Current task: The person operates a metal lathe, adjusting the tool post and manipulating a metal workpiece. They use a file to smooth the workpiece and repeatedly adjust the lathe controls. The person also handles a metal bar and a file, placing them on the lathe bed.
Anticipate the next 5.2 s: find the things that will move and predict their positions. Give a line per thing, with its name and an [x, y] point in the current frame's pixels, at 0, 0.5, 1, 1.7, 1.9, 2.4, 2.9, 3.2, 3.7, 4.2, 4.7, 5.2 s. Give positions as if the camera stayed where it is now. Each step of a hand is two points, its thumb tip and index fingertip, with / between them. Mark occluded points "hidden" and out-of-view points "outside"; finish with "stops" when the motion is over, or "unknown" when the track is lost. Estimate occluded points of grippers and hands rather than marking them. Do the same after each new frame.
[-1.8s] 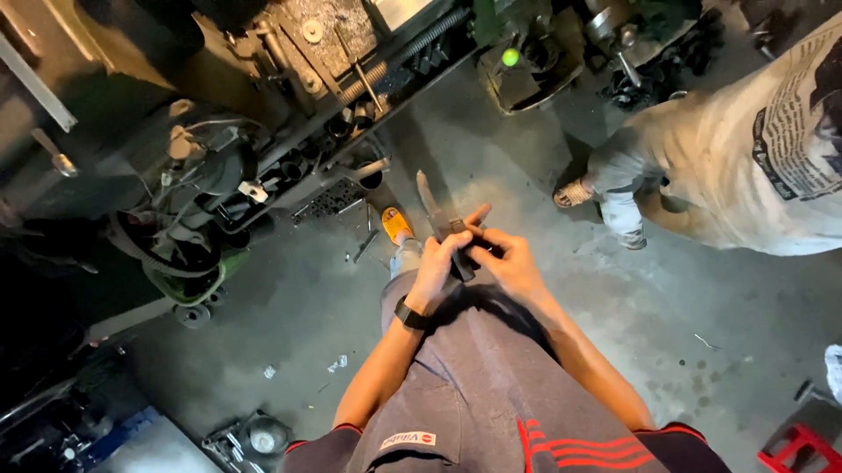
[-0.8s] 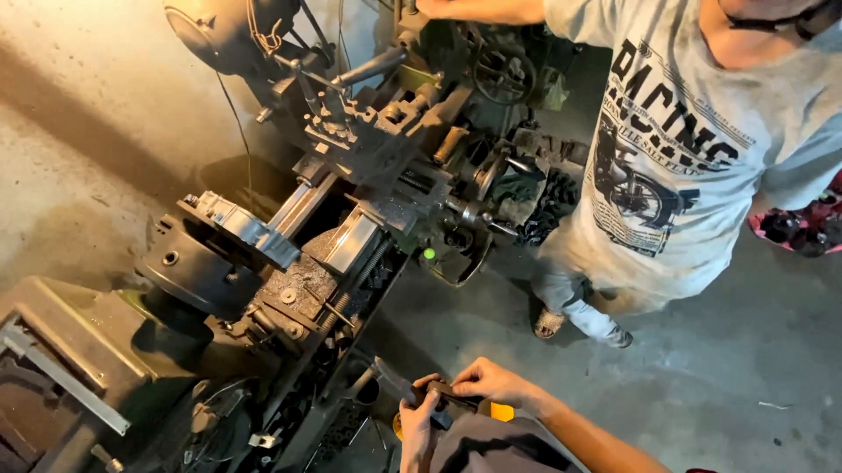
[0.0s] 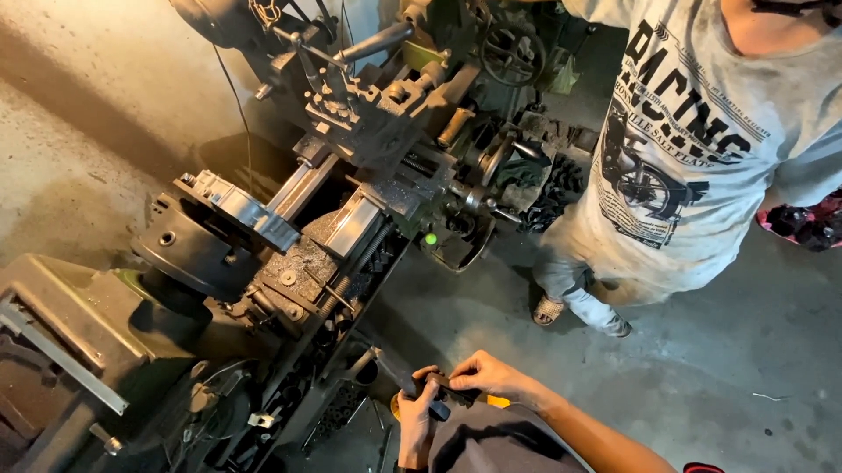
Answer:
steel boring tool with curved tip: [409, 384] [411, 390] [408, 392] [401, 379] [411, 375] [411, 365] [407, 365] [416, 358] [436, 356] [446, 356] [447, 357] [462, 362]
bunch of flat metal shims: [450, 385] [449, 391] [450, 395] [461, 361] [450, 366] [442, 373] [436, 378] [447, 365] [437, 373] [443, 374] [444, 373] [462, 376]
left hand: [436, 378]/[436, 370] [438, 384]/[438, 377] [435, 388]/[436, 379] [412, 376]/[414, 373] [419, 372]/[422, 366] [430, 360]/[431, 360] [424, 360]/[427, 361] [418, 358]/[417, 363] [448, 372]/[436, 356] [451, 372]/[443, 364] [457, 372]/[450, 363] [477, 373]/[472, 366]
right hand: [449, 386]/[447, 393] [448, 391]/[449, 400] [446, 393]/[444, 400] [461, 363]/[463, 358] [452, 369]/[453, 363] [437, 372]/[435, 366] [432, 393]/[432, 370] [433, 382]/[436, 365] [460, 381]/[447, 371] [464, 387]/[463, 375] [460, 379]/[464, 369] [486, 375]/[482, 365]

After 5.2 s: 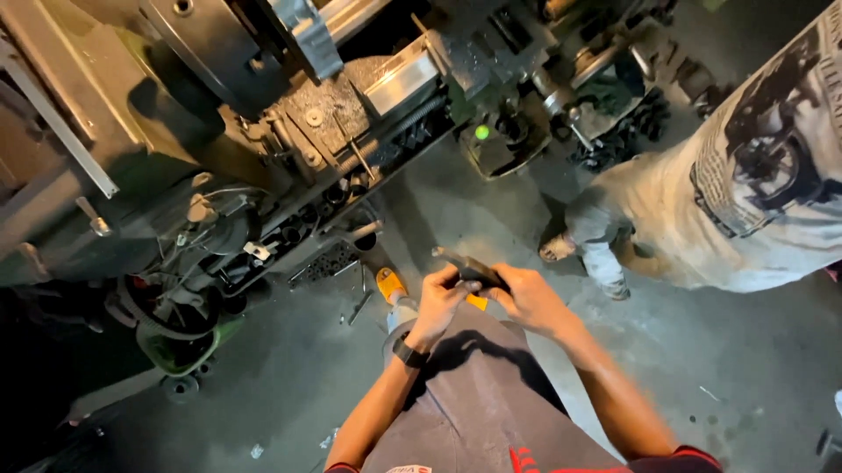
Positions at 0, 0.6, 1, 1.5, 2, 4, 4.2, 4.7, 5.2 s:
steel boring tool with curved tip: [471, 269] [533, 264] [500, 161] [413, 62] outside hidden hidden [583, 17] [539, 46]
bunch of flat metal shims: [466, 282] [529, 275] [493, 162] [433, 48] outside [443, 79] [459, 115] [509, 53] [522, 82]
left hand: [482, 285]/[480, 277] [534, 274]/[537, 266] [505, 159]/[507, 151] [405, 82]/[404, 74] outside [428, 61]/[432, 67] [444, 98]/[444, 98] [505, 40]/[505, 38] [533, 43]/[525, 53]
right hand: [490, 291]/[489, 280] [557, 272]/[542, 270] [532, 166]/[522, 168] outside outside unknown

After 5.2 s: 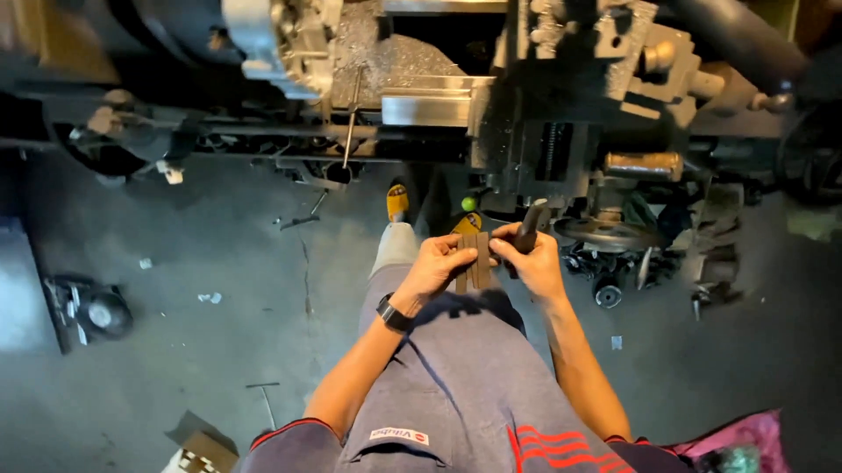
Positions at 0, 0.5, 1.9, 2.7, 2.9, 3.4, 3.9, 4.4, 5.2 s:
steel boring tool with curved tip: [529, 230] [456, 203] [392, 215] [404, 212] [394, 203] [411, 231] [399, 233] [372, 239] [389, 235]
bunch of flat metal shims: [474, 260] [414, 245] [348, 233] [364, 230] [354, 229] outside [252, 210] [347, 238] [356, 228]
left hand: [497, 251]/[486, 252] [418, 231]/[418, 234] [348, 209]/[361, 210] [371, 234]/[372, 225] [366, 239]/[363, 232] outside [242, 180]/[247, 168] [340, 211]/[355, 207] [347, 220]/[358, 210]
right hand: [485, 247]/[490, 240] [428, 226]/[435, 216] [367, 223]/[372, 226] [375, 221]/[385, 243] [366, 222]/[379, 244] [389, 244]/[401, 249] [367, 250]/[380, 253] [349, 245]/[358, 238] [362, 251]/[373, 234]

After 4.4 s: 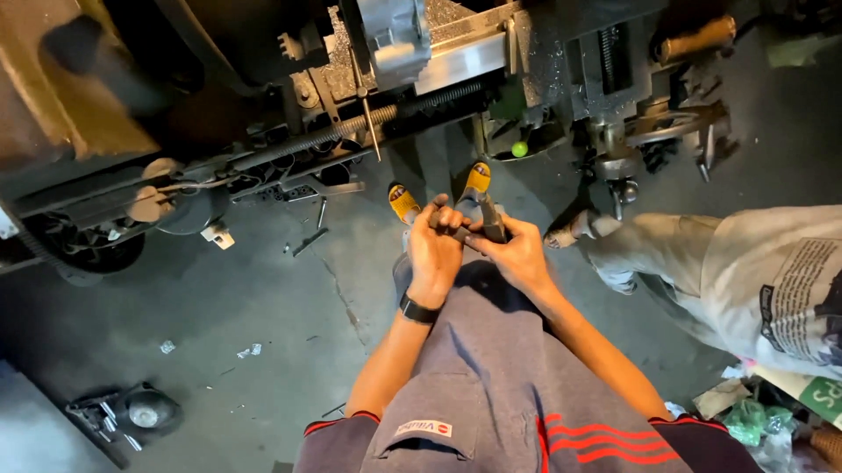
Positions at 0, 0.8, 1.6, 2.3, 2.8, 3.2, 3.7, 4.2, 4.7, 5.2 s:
steel boring tool with curved tip: [491, 221] [511, 209] [518, 208] [542, 223] [546, 230] [497, 211] [484, 207] [560, 168] [619, 141] outside
bunch of flat metal shims: [455, 231] [475, 216] [478, 210] [476, 217] [478, 217] [468, 223] [471, 221] [525, 189] [595, 165] hidden
left hand: [429, 206]/[444, 196] [467, 211]/[470, 196] [463, 206]/[468, 197] [465, 214]/[471, 207] [467, 212]/[472, 205] [483, 215]/[486, 213] [488, 223]/[485, 209] [543, 190]/[538, 173] [612, 161]/[610, 149] outside
right hand: [468, 237]/[473, 226] [488, 237]/[493, 215] [540, 221]/[542, 205] [557, 234]/[536, 258] [556, 258]/[533, 265] [518, 223]/[517, 201] [501, 221]/[510, 195] [588, 196]/[589, 170] [623, 172]/[612, 142] outside

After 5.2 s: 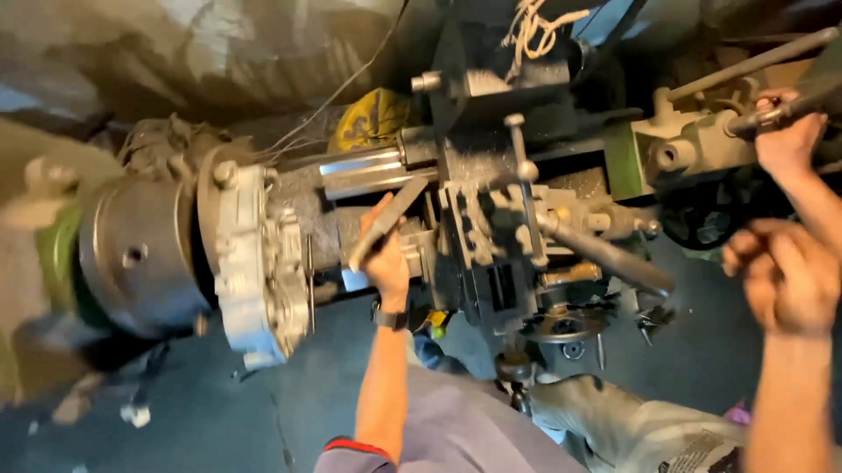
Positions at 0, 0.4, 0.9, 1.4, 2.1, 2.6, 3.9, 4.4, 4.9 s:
steel boring tool with curved tip: [388, 221] [403, 176] [427, 179] [432, 188] [435, 194] [325, 197] stops
left hand: [396, 222]/[386, 208] [429, 186]/[416, 174] [447, 190]/[439, 174] [449, 200]/[444, 177] [448, 204]/[444, 183] [413, 272]/[415, 271] [452, 402]/[456, 402] [459, 399]/[465, 400] [456, 388]/[468, 399]
right hand: [765, 238]/[747, 230] [485, 129]/[478, 133] [470, 177]/[463, 171] [478, 180]/[472, 176] [486, 168]/[489, 166] [733, 252]/[720, 243] unknown

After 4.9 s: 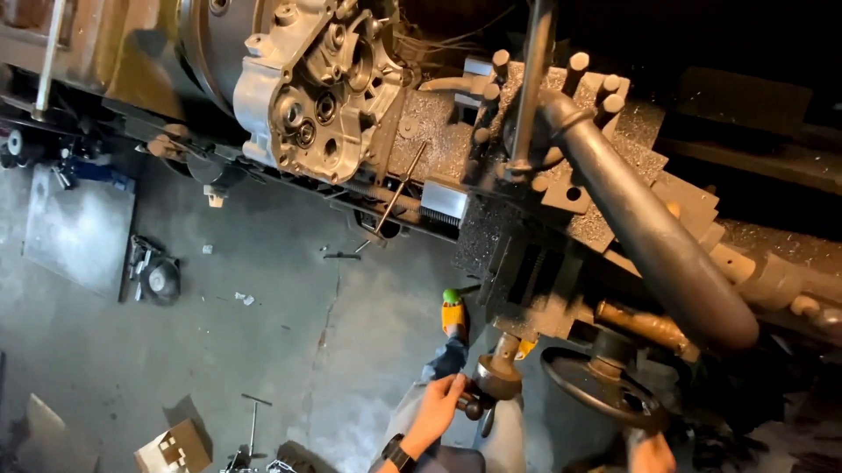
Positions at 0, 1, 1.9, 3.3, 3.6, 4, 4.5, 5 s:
large lathe handwheel: hidden [571, 371] [548, 370] [578, 369] [562, 369] [574, 371] [591, 383] [602, 389]
lathe carriage with tool post: hidden [530, 180] [506, 193] [542, 176] [533, 181] [530, 187] [554, 199] [567, 215]
left hand: [463, 368]/[469, 390] [406, 394]/[419, 401] [409, 411]/[414, 414] [418, 393]/[423, 398] [416, 390]/[421, 394] [402, 387]/[406, 390] [366, 411]/[369, 419] [361, 412]/[365, 417]

